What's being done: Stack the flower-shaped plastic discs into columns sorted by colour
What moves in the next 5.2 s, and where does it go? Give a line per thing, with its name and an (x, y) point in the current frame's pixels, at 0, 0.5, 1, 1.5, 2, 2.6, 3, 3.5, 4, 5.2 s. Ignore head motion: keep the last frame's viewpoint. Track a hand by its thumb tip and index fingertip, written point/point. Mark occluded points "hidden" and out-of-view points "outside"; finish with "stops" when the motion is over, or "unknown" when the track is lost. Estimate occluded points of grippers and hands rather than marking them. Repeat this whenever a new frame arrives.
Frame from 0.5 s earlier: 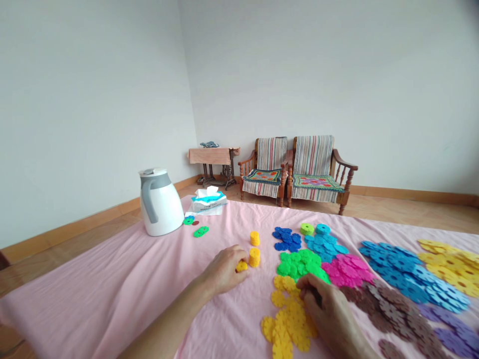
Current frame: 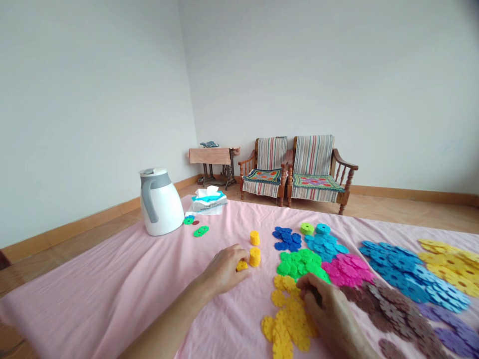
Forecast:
yellow flower-shaped disc: hidden hidden hidden hidden (270, 310) (271, 308) (270, 307) (239, 255) (241, 263) (241, 264)
left hand: (248, 271)/(249, 270) (245, 270)/(248, 270) (246, 271)/(248, 269) (265, 292)/(263, 292) (279, 328)/(277, 316) (277, 334)/(284, 311) (275, 332)/(275, 310) (238, 260)/(244, 256) (239, 270)/(250, 264) (229, 271)/(236, 273)
right hand: (306, 289)/(298, 294) (307, 289)/(299, 294) (306, 290)/(298, 293) (307, 290)/(299, 293) (308, 292)/(298, 292) (308, 290)/(298, 292) (308, 291)/(299, 293) (308, 291)/(298, 293) (308, 290)/(298, 292) (263, 285)/(250, 287)

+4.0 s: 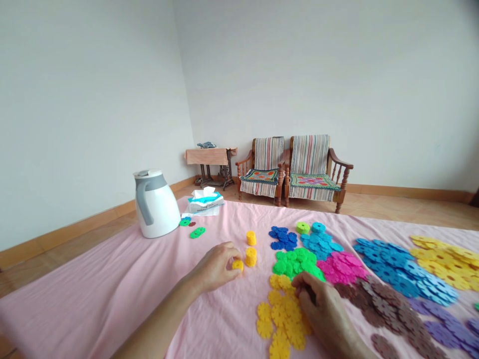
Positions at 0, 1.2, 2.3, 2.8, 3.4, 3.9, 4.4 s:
yellow flower-shaped disc: (263, 311) (263, 311) (263, 311) (263, 311) (263, 310) (237, 258) (236, 262)
left hand: (235, 270)/(246, 264) (225, 272)/(232, 274) (226, 272)/(232, 279) (232, 270)/(234, 273) (261, 321)/(270, 313) (234, 266)/(241, 259) (232, 268)/(243, 259)
right hand: (303, 288)/(293, 291) (259, 285)/(246, 288) (256, 283)/(243, 281) (296, 286)/(280, 283) (317, 290)/(303, 286) (315, 292)/(297, 287) (314, 293)/(298, 288)

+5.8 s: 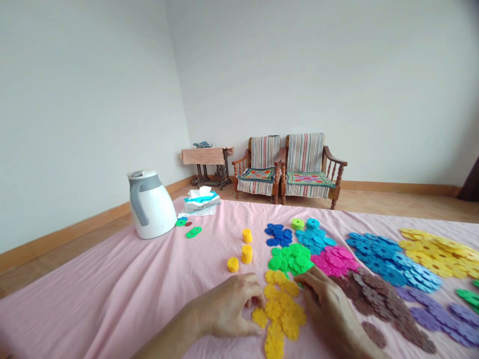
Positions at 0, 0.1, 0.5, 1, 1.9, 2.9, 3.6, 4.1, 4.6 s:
yellow flower-shaped disc: (260, 317) (258, 319) (254, 316) (238, 272) (231, 261) stops
left hand: (260, 336)/(263, 315) (258, 335)/(261, 316) (254, 332)/(258, 312) (235, 283)/(239, 273) (228, 268)/(231, 260) (230, 247)/(237, 238) (234, 246)/(241, 239) (235, 246)/(242, 239) (231, 245)/(236, 241)
right hand: (305, 286)/(290, 283) (305, 286)/(290, 284) (306, 286)/(291, 284) (305, 286)/(291, 285) (304, 287)/(293, 292) (277, 271)/(264, 255) (264, 267)/(254, 250) (262, 270)/(252, 251) (276, 262)/(267, 249)

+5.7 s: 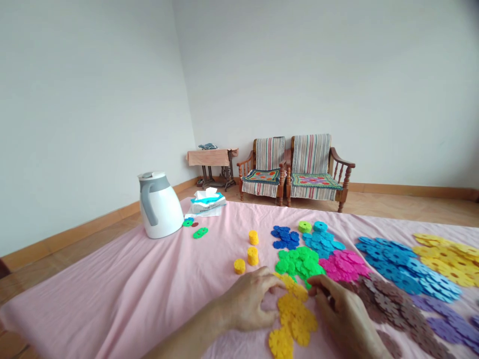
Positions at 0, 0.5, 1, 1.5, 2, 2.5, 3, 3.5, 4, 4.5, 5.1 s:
yellow flower-shaped disc: (284, 304) (284, 311) (242, 265) (239, 261) (240, 262) (240, 261) (240, 261) hidden hidden hidden hidden
yellow flower-shaped disc: hidden hidden (276, 280) (276, 280) (276, 280) (276, 280) (276, 282) (241, 258) stops
left hand: (277, 321)/(290, 295) (285, 333)/(288, 306) (242, 273)/(245, 263) (236, 268)/(237, 258) (238, 269)/(240, 261) (272, 288)/(283, 275) (279, 292)/(284, 274) (239, 261)/(245, 245) (237, 266)/(243, 246) (237, 270)/(244, 246) (258, 285)/(256, 280)

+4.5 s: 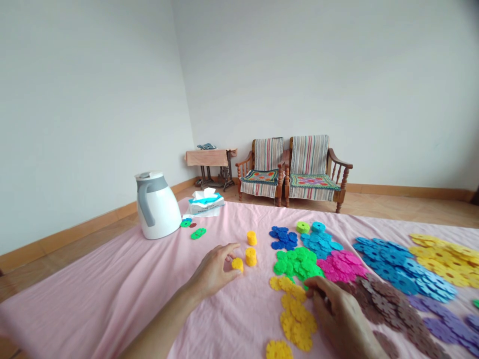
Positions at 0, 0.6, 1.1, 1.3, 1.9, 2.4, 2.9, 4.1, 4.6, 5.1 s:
yellow flower-shaped disc: hidden (275, 351) (273, 344) (256, 288) (238, 261) (238, 261) (238, 261) hidden hidden hidden
yellow flower-shaped disc: hidden hidden hidden (280, 348) (280, 348) (280, 348) (280, 346) (238, 260) stops
left hand: (235, 271)/(242, 247) (256, 287)/(253, 282) outside/(282, 346) (263, 307)/(259, 286) (239, 268)/(239, 261) (246, 268)/(246, 261) outside/(288, 344) (234, 265)/(242, 260) (239, 261)/(241, 258) outside/(293, 348)

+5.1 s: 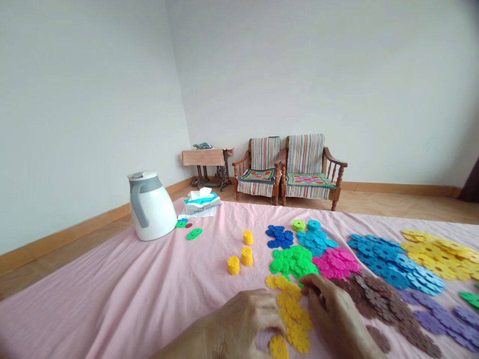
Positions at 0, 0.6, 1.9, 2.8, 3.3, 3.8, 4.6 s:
yellow flower-shaped disc: (278, 347) (278, 345) (233, 259) stops
yellow flower-shaped disc: (271, 282) (271, 282) (271, 282) (271, 282) (271, 282) (281, 283) (260, 289)
left hand: outside/(289, 346) outside/(278, 342) (230, 265)/(231, 259) (260, 298)/(266, 301) (259, 300)/(268, 297) (278, 293)/(280, 292) (252, 296)/(257, 291)
right hand: (310, 289)/(298, 288) (310, 289)/(299, 291) (310, 290)/(298, 288) (309, 292)/(295, 288) (309, 289)/(295, 291) (309, 288)/(296, 292) (302, 299)/(282, 285)

